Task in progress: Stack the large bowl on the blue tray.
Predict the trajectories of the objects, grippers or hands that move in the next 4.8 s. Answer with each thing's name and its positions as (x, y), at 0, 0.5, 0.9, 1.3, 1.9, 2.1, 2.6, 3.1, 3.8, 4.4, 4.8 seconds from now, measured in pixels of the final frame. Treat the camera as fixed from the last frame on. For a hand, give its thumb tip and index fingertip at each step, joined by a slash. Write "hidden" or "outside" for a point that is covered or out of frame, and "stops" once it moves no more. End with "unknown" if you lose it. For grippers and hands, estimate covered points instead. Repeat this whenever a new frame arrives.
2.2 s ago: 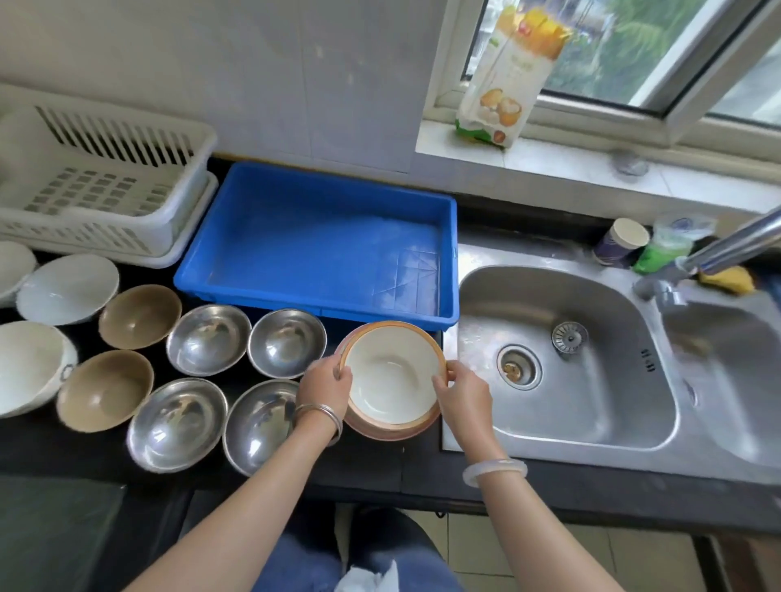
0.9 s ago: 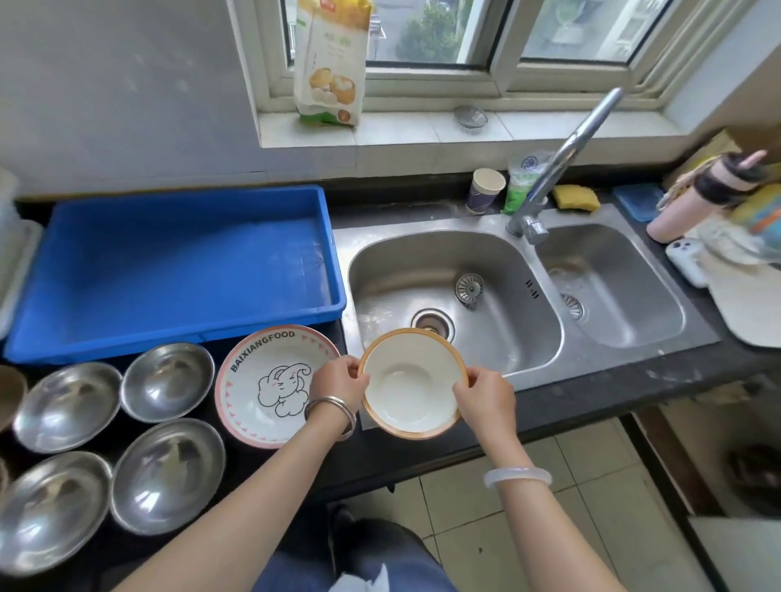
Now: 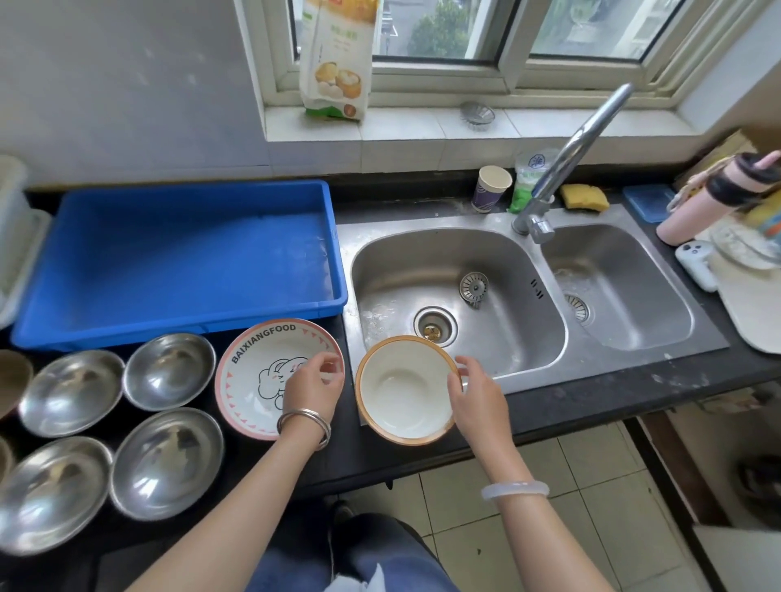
orange-rimmed white bowl: (408, 389) (420, 372) (420, 372) (420, 372) (420, 372) (420, 372) (420, 372) (420, 372) (420, 372) (420, 372) (410, 393)
pink-rimmed cartoon bowl: (279, 380) (277, 379) (277, 375) (232, 323) (147, 251) (147, 257) (135, 260) (116, 240) (113, 231) (121, 238) (121, 238)
left hand: (338, 368)/(336, 355) (247, 389)/(228, 360) (219, 394)/(227, 372) (176, 338)/(171, 325) (101, 277)/(105, 263) (103, 282)/(108, 268) (102, 283)/(109, 278) (88, 270)/(101, 271) (93, 267)/(97, 264) (238, 298)/(245, 291) (371, 371)/(373, 361)
right hand: (454, 372)/(455, 358) (333, 338)/(333, 343) (329, 339)/(324, 342) (299, 295)/(289, 291) (218, 249)/(219, 243) (212, 254)/(215, 248) (189, 263)/(194, 265) (163, 250)/(172, 251) (158, 244)/(170, 245) (281, 283)/(269, 282) (454, 374)/(451, 353)

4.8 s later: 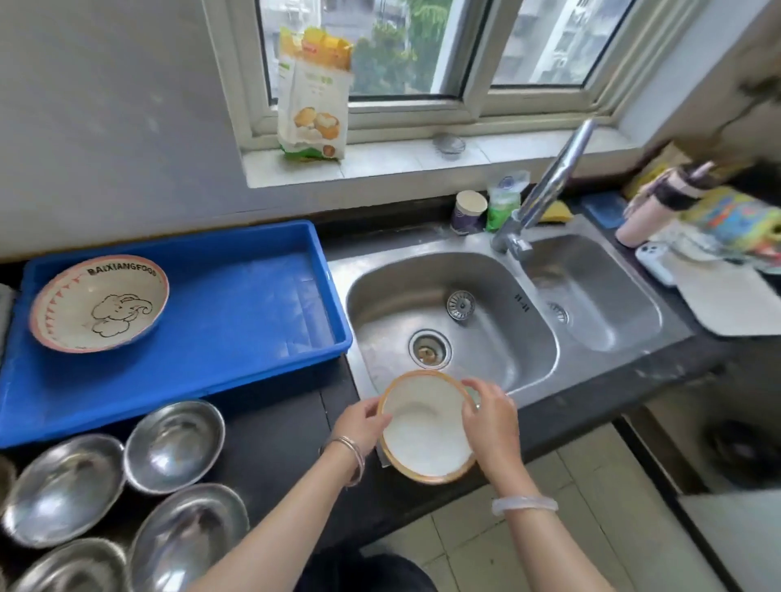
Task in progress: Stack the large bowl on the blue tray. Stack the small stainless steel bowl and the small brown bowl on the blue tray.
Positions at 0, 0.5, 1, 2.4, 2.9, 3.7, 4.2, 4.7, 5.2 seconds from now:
orange-rimmed white bowl: (427, 426) (418, 422) (313, 366) (102, 297) (95, 296) stops
small stainless steel bowl: (174, 446) (174, 446) (174, 446) (174, 446) (174, 446) (174, 446) (175, 446) (196, 434) (219, 467)
small stainless steel bowl: (188, 541) (188, 541) (188, 541) (188, 541) (188, 541) (188, 541) (202, 543) (218, 515) (226, 476)
left hand: (388, 412)/(386, 400) (378, 415)/(379, 396) (258, 363)/(257, 366) (56, 323)/(60, 312) (43, 323)/(32, 307) (127, 475)/(131, 467) (146, 525)/(163, 509) (163, 502)/(167, 491) (168, 485)/(174, 469)
right hand: (469, 402)/(463, 382) (468, 407)/(458, 403) (362, 350)/(352, 348) (154, 279)/(150, 285) (144, 275)/(141, 272) (204, 368)/(201, 385) (224, 435)/(224, 452) (254, 421)/(251, 433) (271, 443)/(275, 456)

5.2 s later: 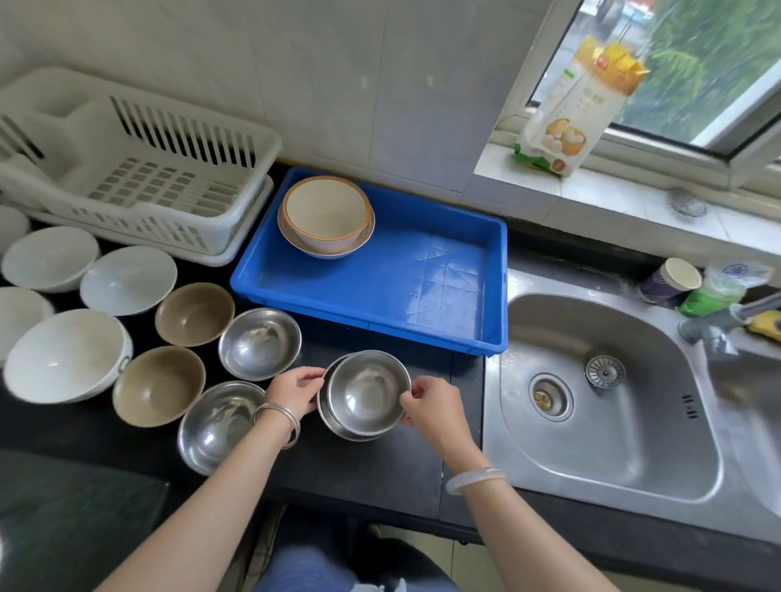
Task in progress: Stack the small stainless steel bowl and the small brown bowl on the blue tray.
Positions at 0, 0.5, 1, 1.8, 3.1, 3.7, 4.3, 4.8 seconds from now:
small stainless steel bowl: (369, 392) (364, 395) (366, 367) (405, 272) (406, 229) stops
small stainless steel bowl: (358, 402) (359, 403) (363, 376) (404, 277) (406, 234) stops
small stainless steel bowl: (260, 343) (260, 343) (260, 343) (260, 343) (260, 343) (260, 343) (260, 343) (277, 347)
small stainless steel bowl: (223, 427) (223, 427) (223, 427) (223, 427) (223, 427) (223, 427) (223, 427) (243, 432)
left hand: (319, 383)/(326, 372) (323, 382)/(330, 374) (331, 349)/(336, 341) (376, 262)/(376, 263) (383, 236)/(386, 242) (363, 266)/(362, 259) (230, 394)/(235, 371) (222, 389)/(234, 378)
right hand: (411, 398)/(410, 411) (395, 396)/(410, 404) (396, 369)/(391, 365) (430, 272)/(428, 275) (426, 241)/(427, 245) (424, 256)/(415, 259) (298, 350)/(304, 343) (312, 356)/(300, 355)

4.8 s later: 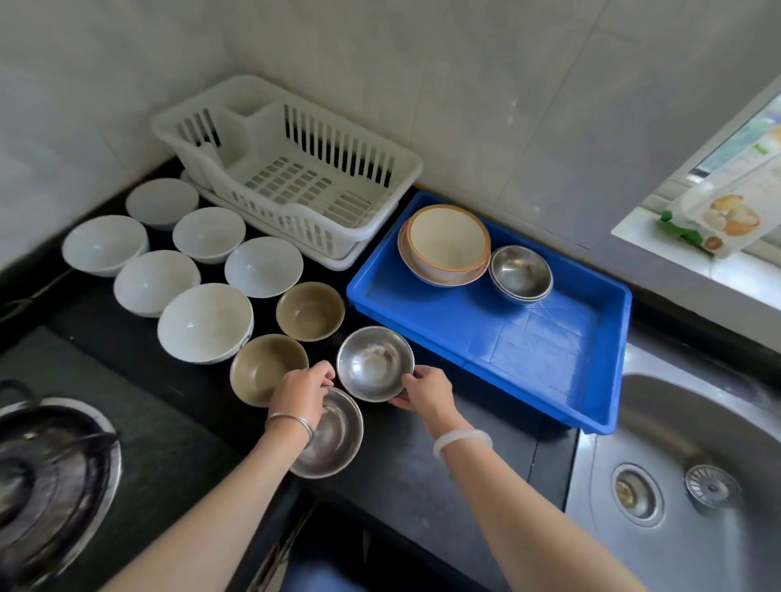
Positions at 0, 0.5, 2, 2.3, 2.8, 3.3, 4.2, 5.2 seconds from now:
small stainless steel bowl: (375, 363) (411, 381) (419, 374) (439, 350) (521, 283) hidden hidden hidden
small stainless steel bowl: (321, 432) (352, 410) (420, 368) (440, 345) (521, 279) (530, 264) stops
left hand: (318, 389)/(330, 381) (338, 372)/(346, 364) (390, 350)/(395, 357) (412, 322)/(418, 326) (493, 264)/(490, 264) (506, 256)/(508, 248) (507, 270)/(502, 259) (266, 401)/(248, 369)
right hand: (405, 380)/(394, 376) (435, 400)/(427, 393) (458, 363)/(443, 371) (479, 344)/(467, 350) (559, 282)/(543, 281) (565, 273)/(549, 278) (562, 279)/(553, 280) (341, 322)/(346, 316)

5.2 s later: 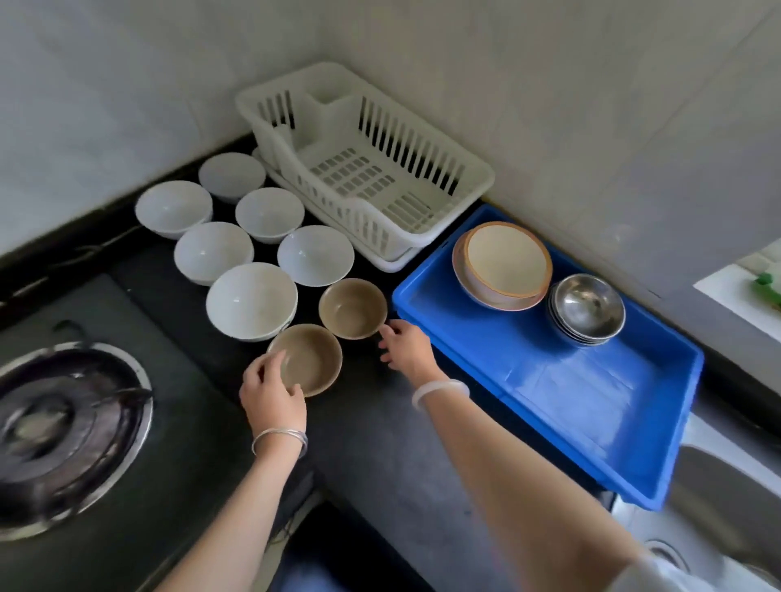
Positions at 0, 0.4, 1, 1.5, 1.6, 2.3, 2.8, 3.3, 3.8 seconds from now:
small brown bowl: (353, 308) (356, 308) (318, 361) (318, 363) (325, 358) (572, 353) (625, 375) (645, 357) (650, 352)
small brown bowl: (305, 359) (312, 368) (320, 370) (321, 370) (328, 365) (556, 361) (603, 382) (622, 365) (626, 359)
left hand: (296, 390)/(284, 354) (275, 386)/(269, 358) (284, 383)/(281, 360) (285, 371)/(284, 356) (289, 366)/(290, 348) (534, 343)/(535, 335) (597, 377)/(590, 368) (614, 366)/(620, 357) (616, 362)/(611, 353)
right hand: (383, 325)/(388, 320) (385, 326)/(375, 320) (358, 357)/(349, 352) (350, 362)/(351, 353) (354, 357)/(356, 347) (598, 378)/(585, 371) (638, 412)/(628, 396) (640, 388)/(641, 379) (650, 381)/(649, 371)

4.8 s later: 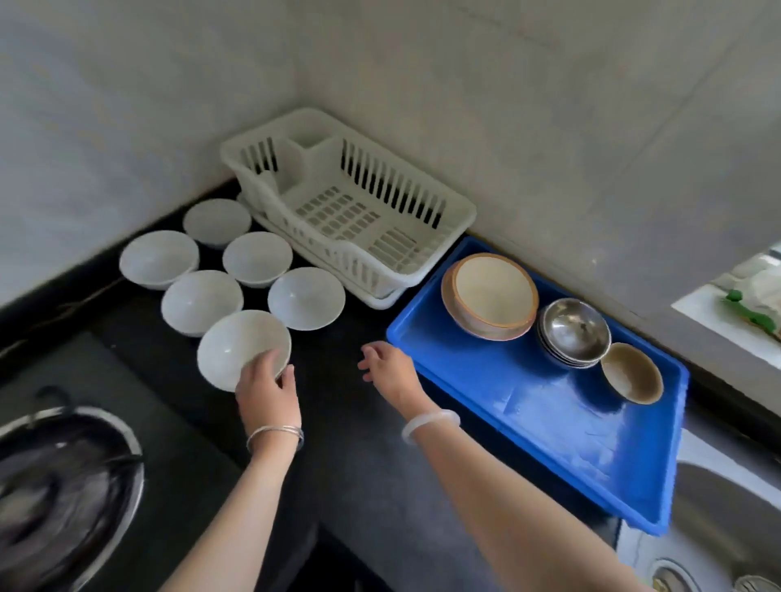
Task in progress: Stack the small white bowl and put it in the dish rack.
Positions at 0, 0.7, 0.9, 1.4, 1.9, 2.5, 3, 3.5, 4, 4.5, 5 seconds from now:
small white bowl: (306, 298) (307, 298) (304, 293) (237, 334) (239, 346) (241, 347) (285, 226) (344, 165) (341, 184) (341, 179) (338, 174)
white bowl with dark markings: (244, 349) (243, 349) (243, 351) (242, 357) (244, 355) (248, 355) (290, 238) (346, 175) (342, 193) (342, 189) (338, 180)
left hand: (286, 368)/(276, 351) (225, 384)/(204, 361) (225, 382)/(203, 362) (209, 370)/(209, 360) (212, 367)/(211, 358) (200, 359)/(208, 353) (238, 228)/(243, 224) (308, 163)/(316, 166) (308, 186)/(317, 188) (311, 182)/(319, 178) (305, 173)/(313, 186)
right hand: (368, 346)/(360, 349) (338, 324)/(337, 318) (342, 318)/(334, 307) (294, 331)/(284, 339) (289, 342)/(284, 347) (278, 352)/(279, 338) (326, 241)/(323, 228) (369, 177)/(368, 171) (363, 193)/(363, 192) (364, 184)/(363, 190) (369, 184)/(362, 186)

